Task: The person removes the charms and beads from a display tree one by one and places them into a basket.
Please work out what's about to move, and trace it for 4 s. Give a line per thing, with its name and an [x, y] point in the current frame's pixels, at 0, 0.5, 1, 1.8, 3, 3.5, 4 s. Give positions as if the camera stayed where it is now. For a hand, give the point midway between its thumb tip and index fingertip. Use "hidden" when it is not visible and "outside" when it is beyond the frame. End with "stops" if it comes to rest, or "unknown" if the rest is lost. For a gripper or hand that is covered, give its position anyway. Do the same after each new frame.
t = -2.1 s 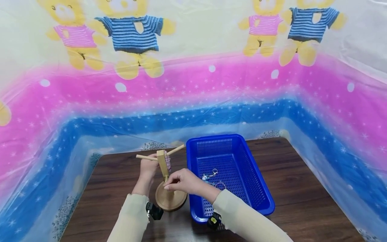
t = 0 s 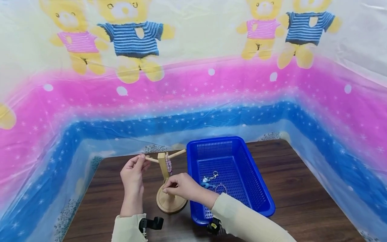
pink and purple beaded bracelet: [169, 163] [169, 163] [169, 163] [169, 164] [172, 164] [176, 162] [180, 159]
right hand: [162, 188] [162, 187] [176, 167] [166, 154] [171, 155] [174, 153] [178, 152]

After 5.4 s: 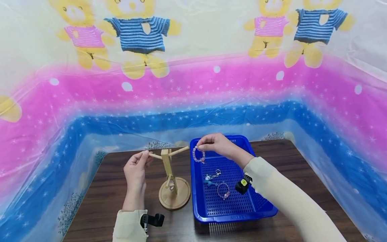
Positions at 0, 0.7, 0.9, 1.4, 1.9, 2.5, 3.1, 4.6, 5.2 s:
pink and purple beaded bracelet: [199, 154] [207, 157] [210, 161] [215, 172] [219, 175] [223, 174] stops
right hand: [194, 146] [202, 150] [205, 154] [210, 165] [214, 167] [220, 166] [224, 166] [224, 163] [206, 152]

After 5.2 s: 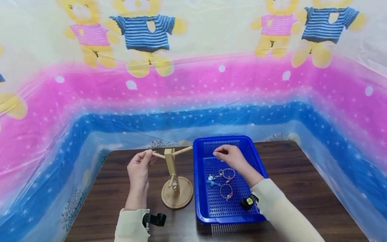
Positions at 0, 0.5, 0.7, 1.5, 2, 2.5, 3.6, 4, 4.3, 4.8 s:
small doll charm on a key ring: [174, 184] [174, 184] [174, 184] [174, 184] [174, 183] [174, 183] [171, 189] [171, 191] stops
right hand: [210, 152] [189, 165] [184, 168] [175, 175] [174, 175] [174, 176] [171, 181] stops

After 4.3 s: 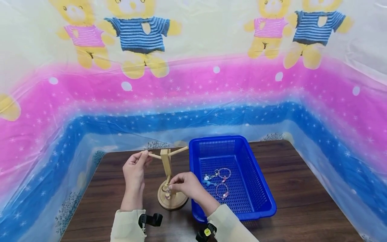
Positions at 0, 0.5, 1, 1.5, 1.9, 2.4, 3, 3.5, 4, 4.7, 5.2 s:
small doll charm on a key ring: [167, 192] [169, 193] [174, 186] [186, 175] [196, 169] [206, 171] [212, 172] [214, 174] [215, 174] [220, 171] [219, 170]
right hand: [167, 184] [168, 184] [175, 178] [184, 168] [194, 162] [203, 164] [209, 167] [212, 168] [215, 169] [218, 167] [218, 164]

